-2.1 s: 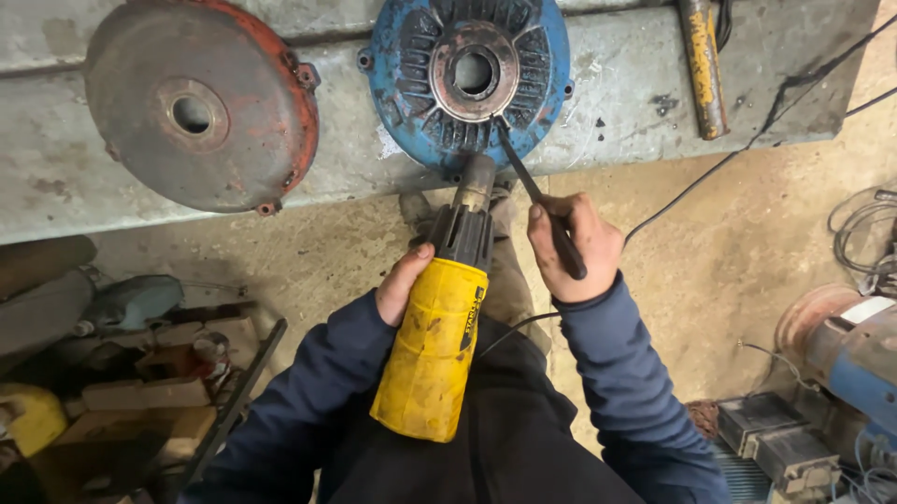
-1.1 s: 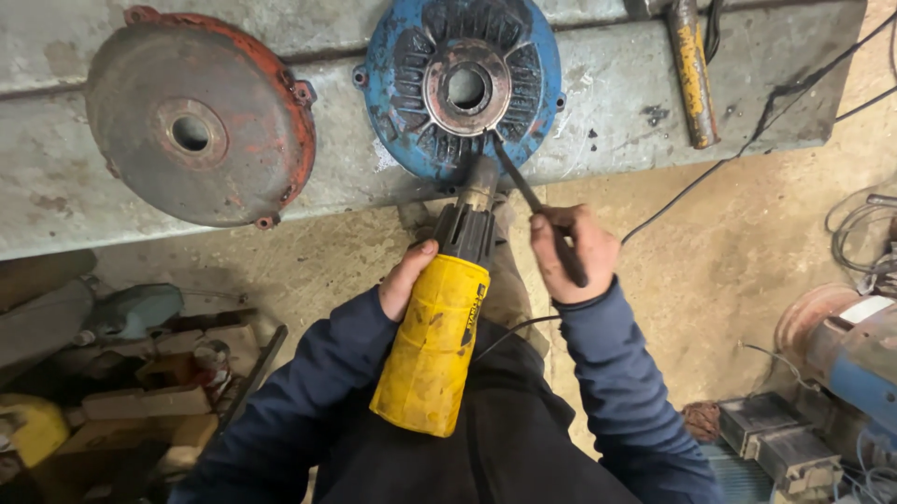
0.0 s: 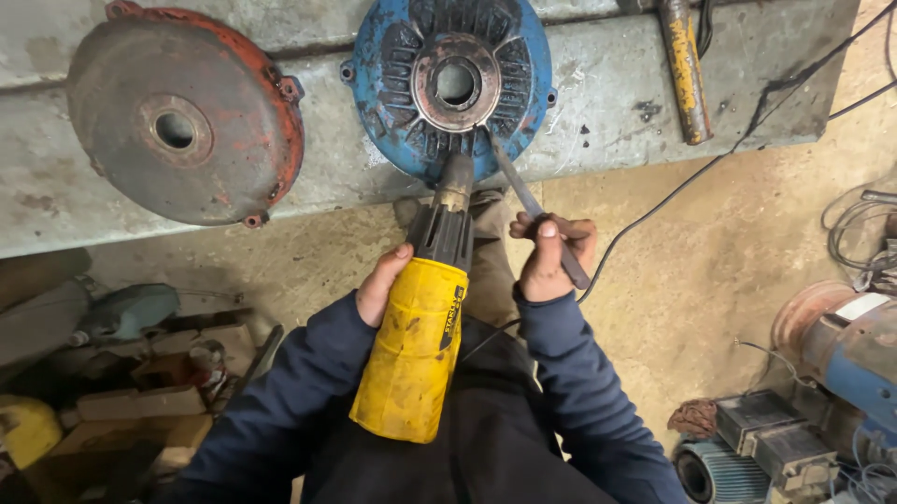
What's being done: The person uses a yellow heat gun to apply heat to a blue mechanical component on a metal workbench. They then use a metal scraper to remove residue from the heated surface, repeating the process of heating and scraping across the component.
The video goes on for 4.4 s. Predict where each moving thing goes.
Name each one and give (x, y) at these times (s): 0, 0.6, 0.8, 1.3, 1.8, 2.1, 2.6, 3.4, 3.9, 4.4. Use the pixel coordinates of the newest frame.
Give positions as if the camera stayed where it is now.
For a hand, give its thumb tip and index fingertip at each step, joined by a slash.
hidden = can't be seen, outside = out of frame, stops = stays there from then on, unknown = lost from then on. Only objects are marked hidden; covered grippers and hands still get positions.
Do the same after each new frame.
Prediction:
yellow heat gun: (422, 309) (444, 303) stops
dark-handled metal scraper knife: (537, 211) (511, 206) (510, 202) (508, 197) (523, 205) (515, 213) (547, 171) (554, 145) (550, 143) (534, 159)
left hand: (407, 242)/(449, 264) (434, 242)/(476, 270) (426, 243)/(471, 268) (418, 245)/(461, 264) (421, 244)/(458, 264) (418, 241)/(461, 261) stops
right hand: (549, 224)/(556, 229) (539, 233)/(517, 215) (540, 232)/(520, 216) (536, 224)/(516, 214) (527, 226)/(524, 227) (520, 238)/(514, 234) (577, 190)/(563, 189) (558, 145)/(579, 147) (555, 150)/(578, 147) (530, 167)/(546, 169)

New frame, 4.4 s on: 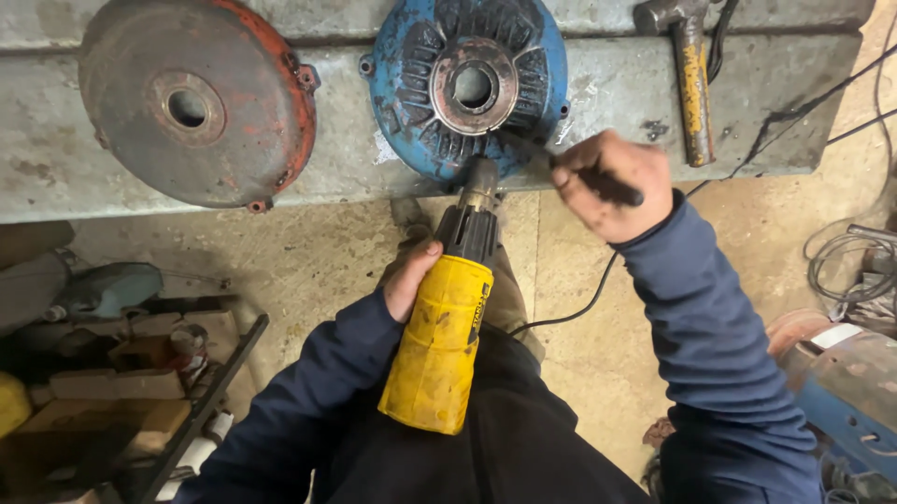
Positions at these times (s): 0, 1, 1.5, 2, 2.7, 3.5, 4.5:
dark-handled metal scraper knife: (565, 165) (539, 196) (554, 163) (546, 211) (540, 221) (525, 223) (533, 223)
right hand: (560, 173)/(576, 175) (537, 216)/(529, 211) (550, 158)/(585, 171) (545, 219)/(551, 217) (527, 237)/(534, 226) (513, 239)/(520, 231) (520, 236)/(529, 230)

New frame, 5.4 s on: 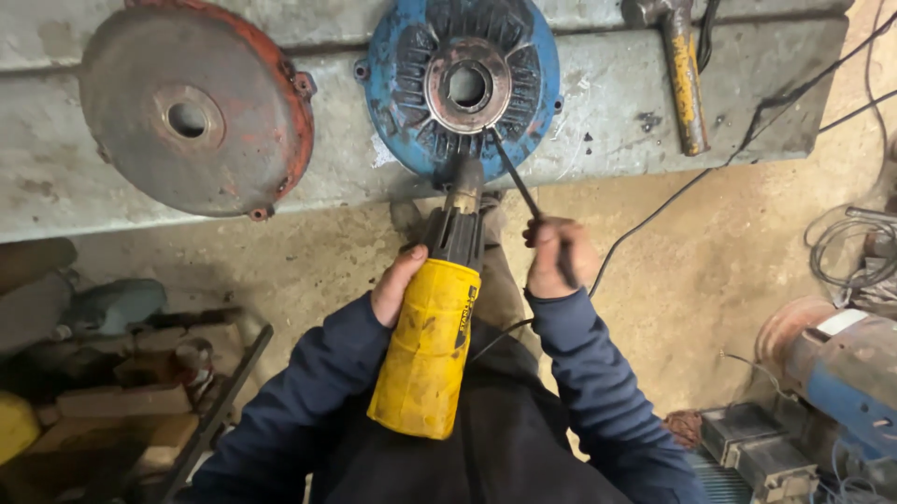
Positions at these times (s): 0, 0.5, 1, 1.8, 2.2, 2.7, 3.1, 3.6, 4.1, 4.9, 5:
right hand: (547, 221)/(545, 219) (553, 221)/(549, 220) (553, 232)/(548, 231) (559, 232)/(549, 229) (565, 218)/(550, 218) (573, 213)/(554, 210) (571, 216)/(552, 214) (557, 221)/(547, 215) (554, 213)/(548, 212) (550, 217)/(545, 219) (550, 220)/(544, 219)

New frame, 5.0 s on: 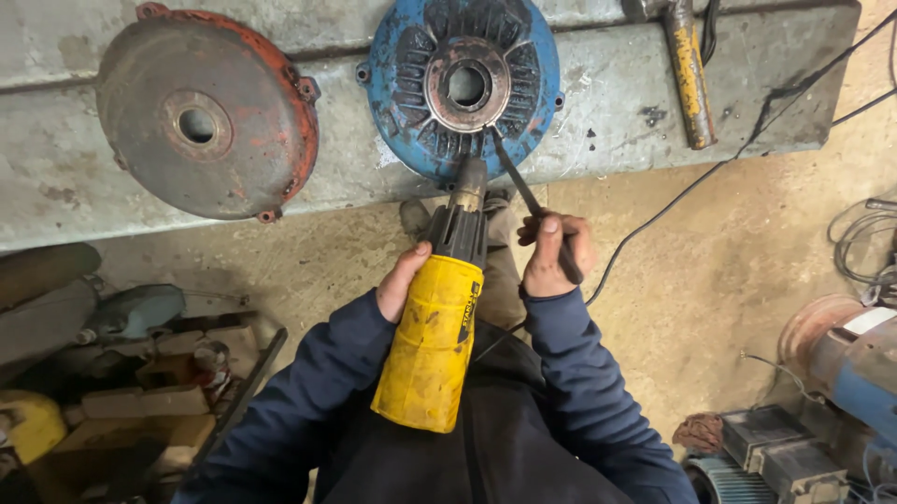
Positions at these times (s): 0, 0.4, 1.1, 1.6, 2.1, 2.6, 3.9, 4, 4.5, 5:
dark-handled metal scraper knife: (535, 207) (539, 209) (553, 201) (509, 231) (501, 235) (504, 218) (520, 213) (522, 201) (515, 224) (523, 218)
right hand: (546, 220)/(541, 220) (551, 221)/(546, 221) (566, 206)/(558, 212) (507, 245)/(523, 233) (497, 249)/(509, 242) (500, 228)/(512, 226) (518, 223)/(526, 218) (520, 223)/(526, 217) (509, 239)/(514, 228) (516, 234)/(522, 227)

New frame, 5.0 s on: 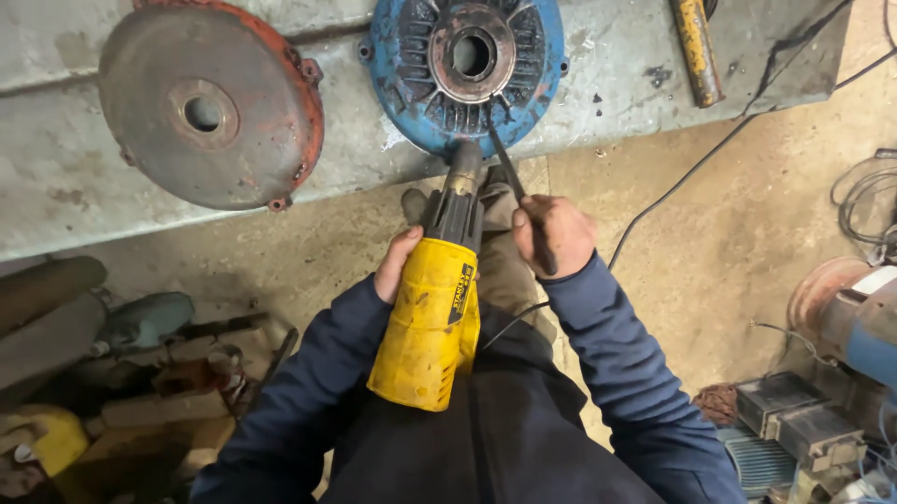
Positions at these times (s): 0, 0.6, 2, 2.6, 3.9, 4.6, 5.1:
yellow heat gun: (436, 284) (434, 282) (401, 226) (411, 211) (411, 198) (399, 192) (407, 188)
dark-handled metal scraper knife: (521, 197) (522, 201) (558, 224) (597, 209) (592, 182) (526, 200) (548, 212)
left hand: (415, 225)/(470, 255) (414, 220)/(469, 251) (406, 151)/(447, 238) (400, 128)/(459, 204) (403, 141)/(451, 210) (408, 137)/(452, 210) (404, 127)/(457, 191)
right hand: (515, 215)/(521, 207) (519, 215)/(529, 215) (548, 243)/(560, 238) (604, 217)/(601, 225) (609, 188)/(603, 204) (541, 220)/(535, 218) (557, 230)/(558, 233)

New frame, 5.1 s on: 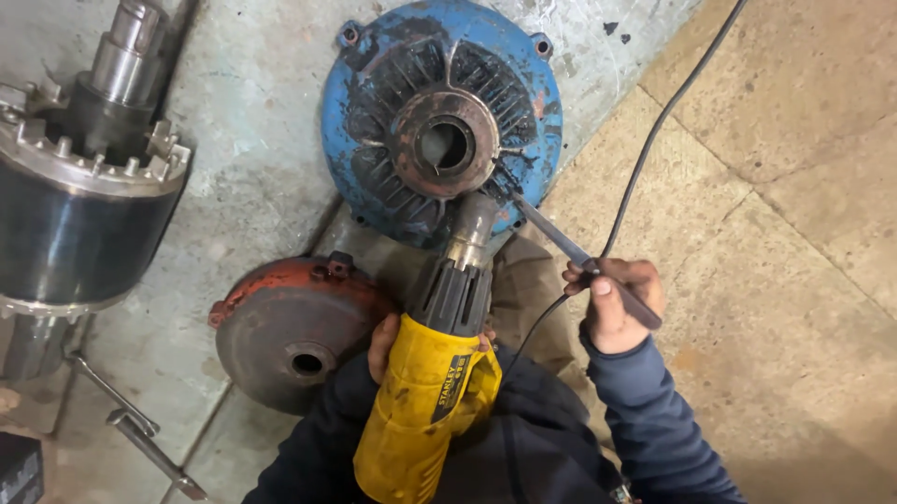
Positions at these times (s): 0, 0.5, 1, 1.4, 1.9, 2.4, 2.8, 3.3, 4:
yellow heat gun: (426, 363) (427, 361) (423, 362) (422, 364) (420, 369) (421, 365) (415, 368) (422, 379) (435, 380)
dark-handled metal scraper knife: (584, 260) (635, 259) (574, 286) (609, 291) (550, 300) (555, 296) (611, 253) (550, 289) (552, 282)
left hand: (388, 312)/(476, 309) (389, 309)/(478, 309) (387, 310)/(476, 310) (388, 308)/(473, 307) (385, 294)/(459, 298) (384, 319)/(474, 324) (376, 328)/(466, 332) (387, 322)/(470, 333) (387, 348)/(456, 326)
right hand: (604, 287)/(613, 271) (620, 294)/(643, 287) (575, 311)/(579, 302) (597, 295)/(602, 285) (568, 326)/(568, 307) (573, 313)/(569, 302) (591, 268)/(598, 265) (548, 306)/(550, 302) (558, 297)/(566, 289)

